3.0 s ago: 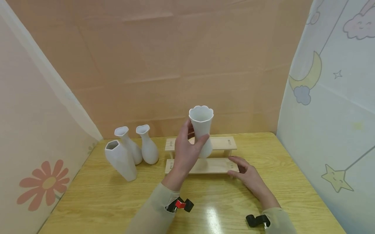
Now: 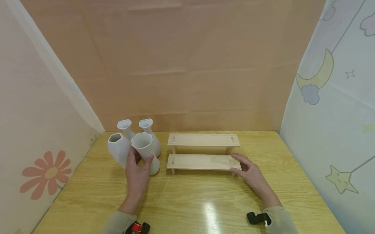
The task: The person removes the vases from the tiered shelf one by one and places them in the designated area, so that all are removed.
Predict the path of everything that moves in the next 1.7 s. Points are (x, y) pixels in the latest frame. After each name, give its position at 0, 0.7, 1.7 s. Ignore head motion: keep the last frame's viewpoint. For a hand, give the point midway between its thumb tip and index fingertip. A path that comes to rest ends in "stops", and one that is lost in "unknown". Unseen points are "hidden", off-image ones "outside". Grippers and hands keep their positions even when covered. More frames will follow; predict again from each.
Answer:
left hand: (146, 150) (146, 151) (136, 147)

